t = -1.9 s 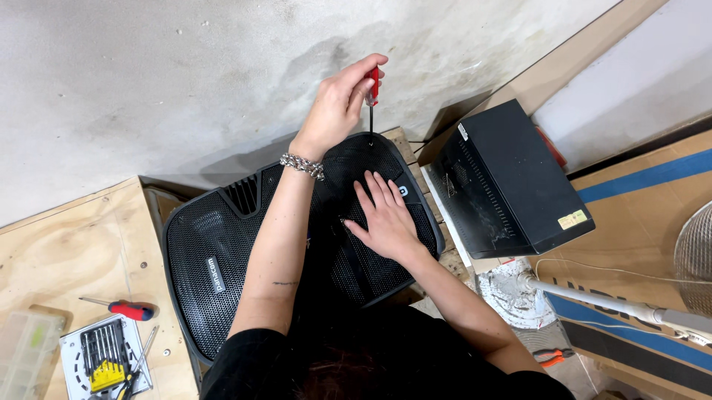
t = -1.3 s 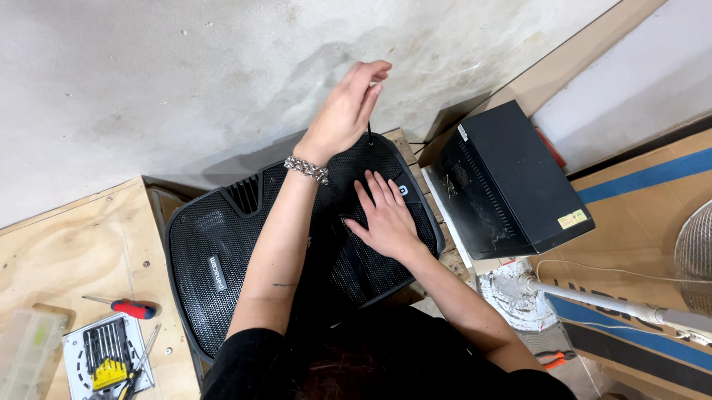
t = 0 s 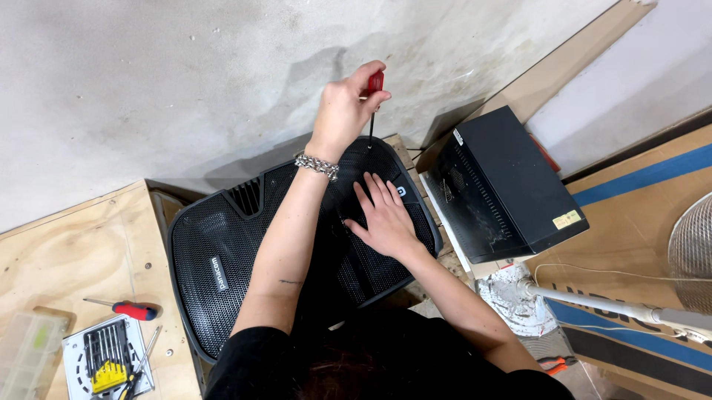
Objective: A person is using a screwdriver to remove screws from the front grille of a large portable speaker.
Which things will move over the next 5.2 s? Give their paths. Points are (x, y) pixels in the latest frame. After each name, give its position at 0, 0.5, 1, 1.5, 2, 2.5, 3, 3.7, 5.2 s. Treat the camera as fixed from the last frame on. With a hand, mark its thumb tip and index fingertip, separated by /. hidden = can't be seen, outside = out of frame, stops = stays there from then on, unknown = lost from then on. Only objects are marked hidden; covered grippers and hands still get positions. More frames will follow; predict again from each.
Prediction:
left hand: (390, 96)/(382, 68) (379, 95)/(397, 78) (374, 96)/(399, 74) (393, 96)/(411, 75) (387, 83)/(383, 66) (377, 86)/(370, 62) (389, 105)/(397, 75) (388, 97)/(388, 72) (384, 91)/(384, 66)

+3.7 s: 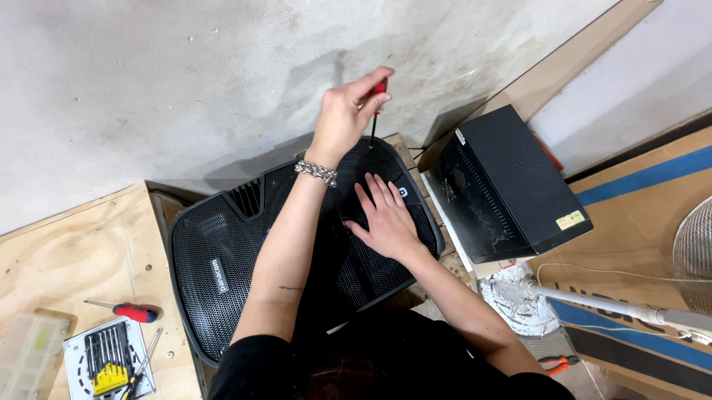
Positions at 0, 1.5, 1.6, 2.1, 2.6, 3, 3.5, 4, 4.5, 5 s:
long screwdriver with translucent red handle: (376, 110) (372, 107) (372, 105) (370, 102) (363, 104) (370, 108) (370, 104) (372, 106) (373, 105) (378, 107)
left hand: (389, 98)/(390, 72) (385, 91)/(386, 66) (381, 89)/(385, 62) (376, 78)/(377, 55) (364, 90)/(365, 63) (367, 96)/(385, 76) (369, 82)/(381, 59) (391, 87)/(371, 78) (390, 95)/(378, 66) (382, 94)/(396, 72)

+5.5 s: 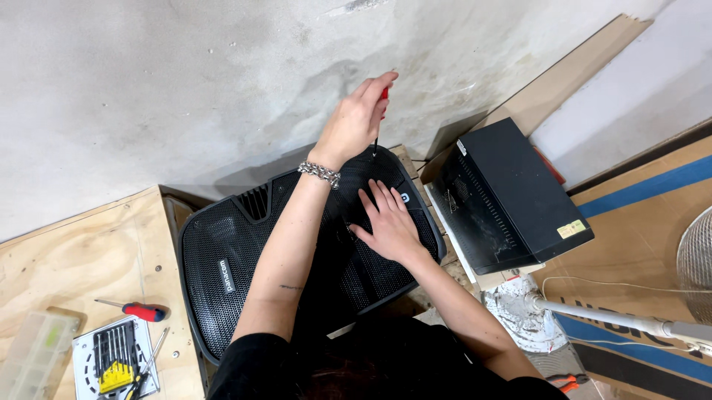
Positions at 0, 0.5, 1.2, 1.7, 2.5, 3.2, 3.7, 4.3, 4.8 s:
long screwdriver with translucent red handle: (382, 114) (385, 113) (380, 119) (383, 121) (359, 126) (351, 132) (316, 170) stops
left hand: (383, 101)/(395, 75) (386, 102)/(400, 78) (398, 115)/(392, 65) (393, 121)/(396, 107) (373, 121)/(351, 106) (366, 118)/(369, 112) (371, 156)/(373, 153) (377, 158)/(379, 155) (376, 159)/(373, 156)

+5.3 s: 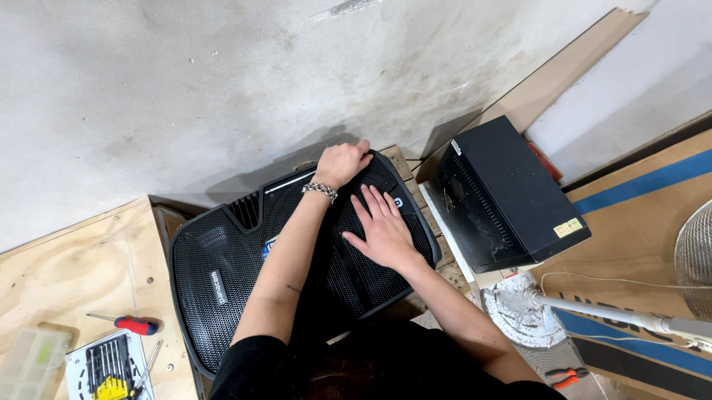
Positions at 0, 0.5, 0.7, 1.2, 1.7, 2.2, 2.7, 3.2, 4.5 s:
long screwdriver with translucent red handle: (313, 173) (312, 173) (312, 173) (289, 183) (147, 343) outside outside outside outside
small grille screw: (368, 153) (368, 156) (366, 156) (353, 145) (196, 265) outside outside outside outside
left hand: (368, 158)/(362, 156) (368, 161)/(366, 158) (365, 161)/(364, 159) (351, 150)/(345, 150) (188, 285)/(196, 287) outside outside outside (168, 360)/(141, 352)
right hand: (344, 235)/(352, 199) (343, 236)/(352, 199) (343, 235)/(352, 198) (342, 235)/(351, 199) (336, 242)/(343, 205) (333, 250)/(336, 215) (337, 250)/(335, 217) stops

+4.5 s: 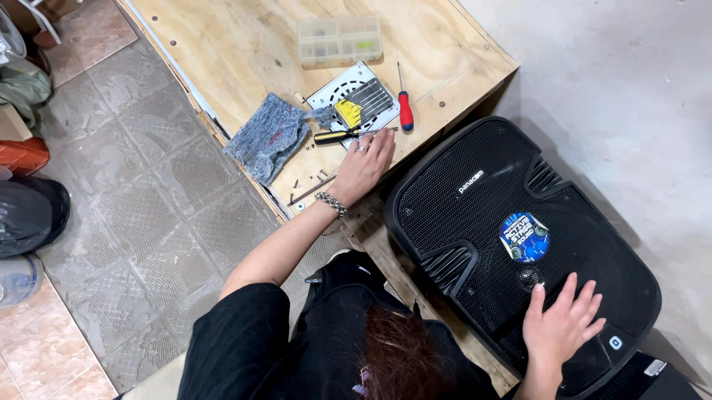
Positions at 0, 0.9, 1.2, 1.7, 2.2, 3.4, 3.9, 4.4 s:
yellow and black precision screwdriver case: (363, 104) (363, 104) (361, 107) (368, 106) (460, 140) (527, 251) (525, 251) (515, 232)
left hand: (386, 156)/(391, 132) (354, 131)/(336, 101) (349, 128)/(337, 100) (340, 109)/(342, 87) (416, 134)/(443, 104) (505, 266)/(564, 227) (506, 264)/(561, 225) (497, 248)/(546, 199)
right hand: (540, 288)/(574, 276) (405, 132)/(391, 102) (395, 115)/(357, 85) (394, 114)/(372, 84) (470, 167)/(482, 121) (523, 279)/(576, 246) (518, 275)/(567, 246) (518, 275)/(564, 251)

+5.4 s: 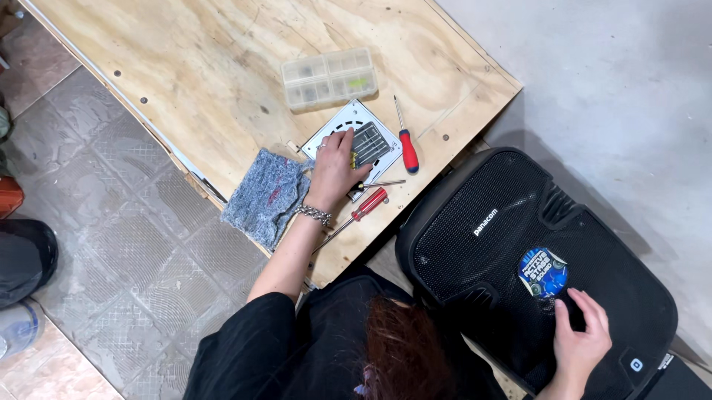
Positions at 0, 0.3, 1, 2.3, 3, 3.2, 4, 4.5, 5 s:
black and yellow screwdriver: (365, 186) (365, 186) (357, 195) (369, 193) (385, 201) stops
thin silver precision screwdriver: hidden hidden hidden hidden (556, 315) (572, 327) (550, 332) (566, 355) (547, 348)
left hand: (370, 166)/(352, 129) (360, 168)/(346, 172) (343, 213)/(332, 208) (366, 189)/(355, 195) (543, 323)/(544, 322) (554, 331)/(557, 335) (527, 330)/(532, 336) (509, 270)/(520, 263) (492, 272)/(507, 239)
right hand: (561, 300)/(571, 290) (558, 300)/(569, 291) (560, 296)/(567, 289) (562, 300)/(570, 291) (541, 340)/(549, 331) (556, 353)/(563, 349) (562, 353)/(560, 354) (567, 363)/(571, 368) (558, 354)/(550, 349)

